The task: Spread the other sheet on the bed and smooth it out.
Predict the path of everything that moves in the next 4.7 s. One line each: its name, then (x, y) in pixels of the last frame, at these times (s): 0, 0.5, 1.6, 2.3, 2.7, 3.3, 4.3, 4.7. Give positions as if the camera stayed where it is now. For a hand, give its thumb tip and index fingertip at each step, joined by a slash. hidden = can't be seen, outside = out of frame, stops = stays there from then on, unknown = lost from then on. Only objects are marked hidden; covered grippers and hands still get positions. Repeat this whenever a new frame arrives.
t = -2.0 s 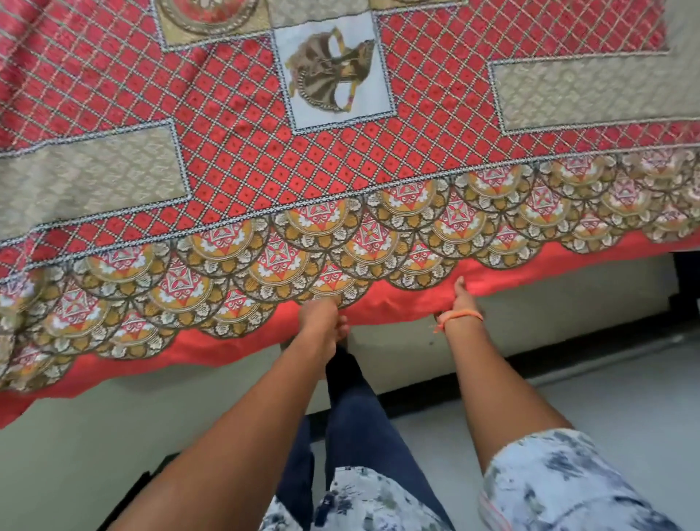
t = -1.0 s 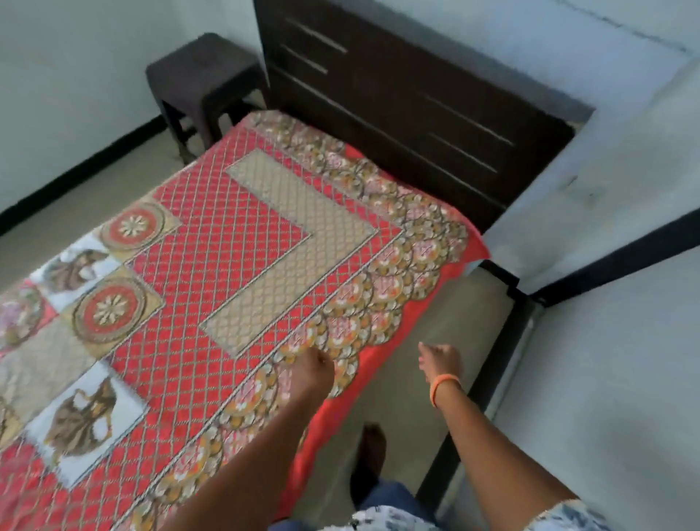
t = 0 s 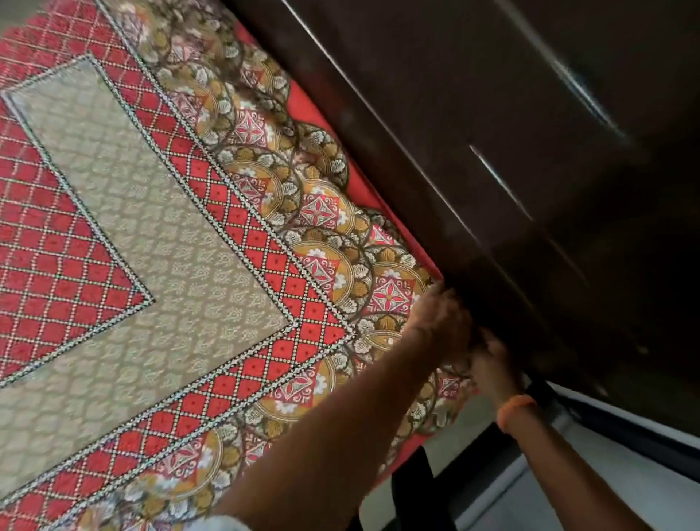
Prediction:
red patterned bedsheet: (186, 274) (166, 298) (166, 279) (191, 286) (210, 302) (177, 299) (77, 407) (123, 410)
left hand: (468, 346)/(461, 327) (416, 371)/(403, 365) (413, 333)/(404, 332) (415, 318)/(415, 307) unknown
right hand: (460, 338)/(450, 328) (412, 374)/(407, 374) (441, 364)/(448, 351) (441, 361)/(437, 355) (461, 405)/(457, 400) (450, 402)/(454, 403) (341, 393)/(314, 347) (385, 413)/(334, 364)

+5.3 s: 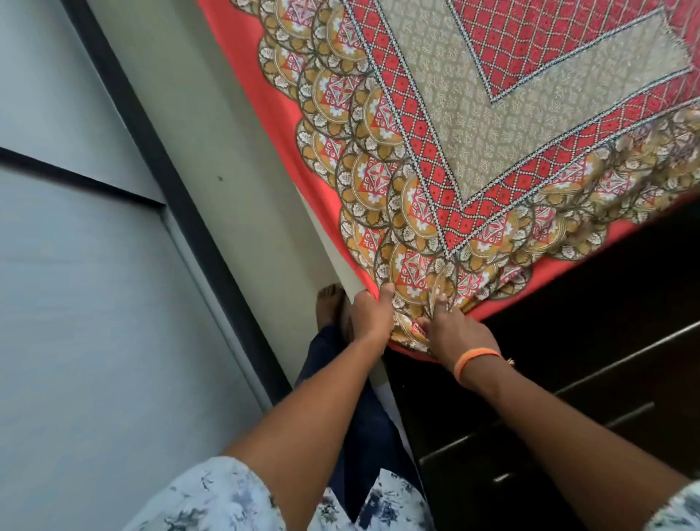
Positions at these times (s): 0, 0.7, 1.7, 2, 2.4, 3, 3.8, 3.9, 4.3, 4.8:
red patterned bedsheet: (459, 131) (427, 188) (424, 208) (425, 215) (430, 218) (447, 116) outside outside outside (542, 129)
left hand: (388, 287)/(386, 311) (379, 342)/(359, 360) (374, 337)/(392, 334) (367, 325)/(389, 318) (359, 325)/(373, 332) (352, 289)/(360, 298) (329, 73)/(337, 71) (384, 97)/(394, 101) (526, 198)/(524, 212) (556, 272)/(574, 287)
right hand: (429, 322)/(442, 300) (436, 366)/(431, 361) (423, 333)/(408, 319) (414, 328)/(409, 333) (408, 341)/(420, 330) (435, 320)/(418, 328) (420, 145)/(412, 140) (455, 187)/(445, 181) (550, 292)/(554, 288) (526, 296)/(527, 301)

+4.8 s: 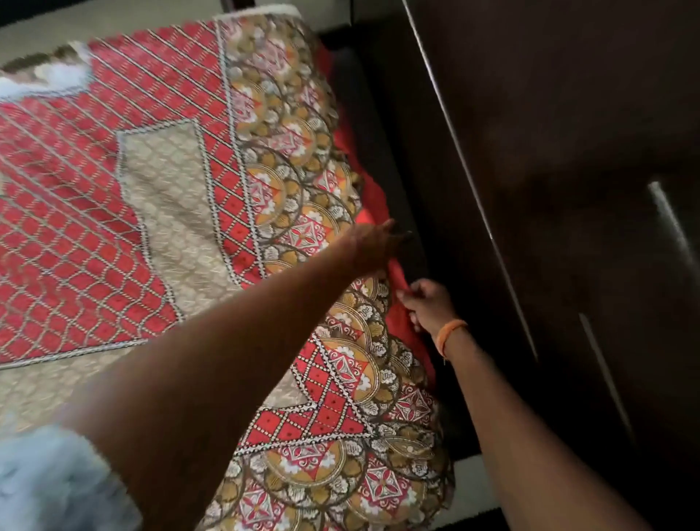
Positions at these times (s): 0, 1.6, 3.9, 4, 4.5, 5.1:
red patterned bedsheet: (208, 241) (233, 233) (237, 173) (236, 181) (217, 203) (115, 223)
left hand: (378, 262)/(399, 239) (420, 298)/(409, 285) (388, 135)/(389, 126) (391, 172)/(390, 164) (388, 231)/(382, 224) (191, 334)/(190, 307)
right hand: (401, 294)/(407, 296) (405, 310)/(396, 316) (387, 199)/(387, 193) (386, 209)/(382, 205) (376, 234)/(374, 236) (325, 302)/(321, 295)

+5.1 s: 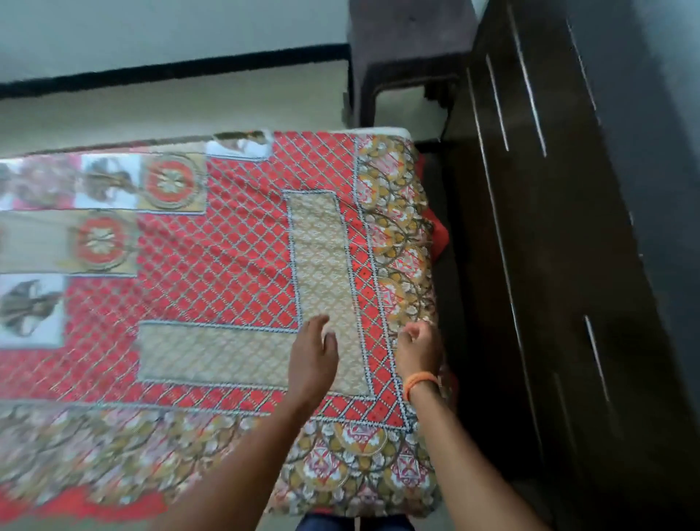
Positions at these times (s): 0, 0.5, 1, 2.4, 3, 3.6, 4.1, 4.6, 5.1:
left hand: (330, 332)/(327, 316) outside outside outside outside outside outside outside outside
right hand: (404, 332)/(401, 327) (113, 429)/(115, 432) outside outside outside outside outside outside outside

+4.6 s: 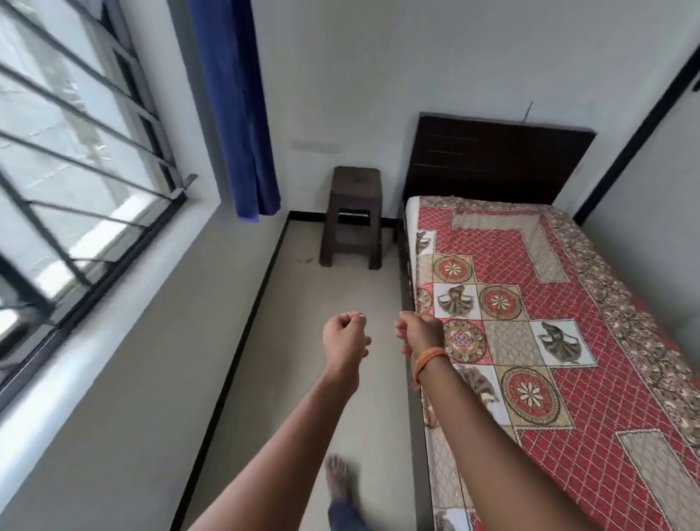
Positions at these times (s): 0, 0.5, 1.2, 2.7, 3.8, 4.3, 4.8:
red patterned bedsheet: (536, 350) (536, 350) (536, 350) (457, 197) (438, 206) (435, 203) (432, 201)
left hand: (360, 323)/(365, 322) (396, 187)/(400, 186) (415, 163)/(417, 163) (398, 199)/(394, 201) (409, 203)/(410, 203) (405, 205)/(406, 211) (403, 199)/(401, 203)
right hand: (401, 317)/(399, 318) (417, 196)/(414, 195) (432, 166)/(429, 167) (417, 196)/(416, 197) (408, 203)/(410, 209) (408, 199)/(409, 203) (407, 199)/(407, 200)

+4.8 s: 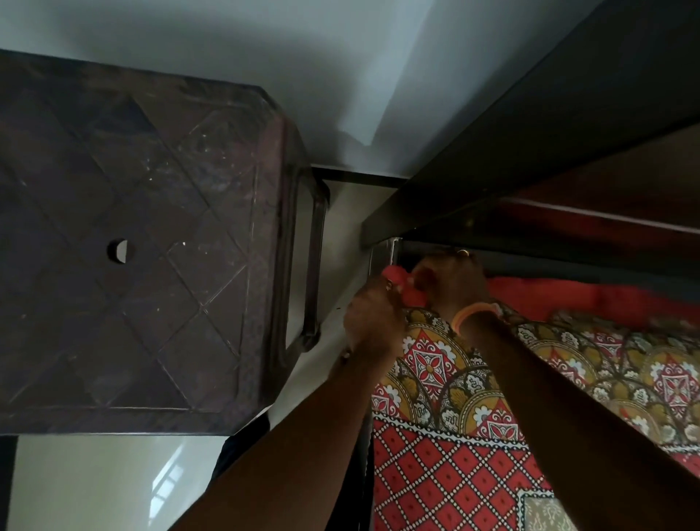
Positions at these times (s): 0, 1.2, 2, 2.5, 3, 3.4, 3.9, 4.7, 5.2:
red patterned bedsheet: (514, 427) (516, 441) outside outside outside outside outside outside outside
left hand: (394, 279)/(384, 285) (462, 313)/(423, 280) (482, 447)/(471, 394) outside outside outside outside outside outside
right hand: (414, 272)/(410, 280) (422, 327)/(437, 308) (516, 519)/(549, 478) outside outside outside outside outside outside

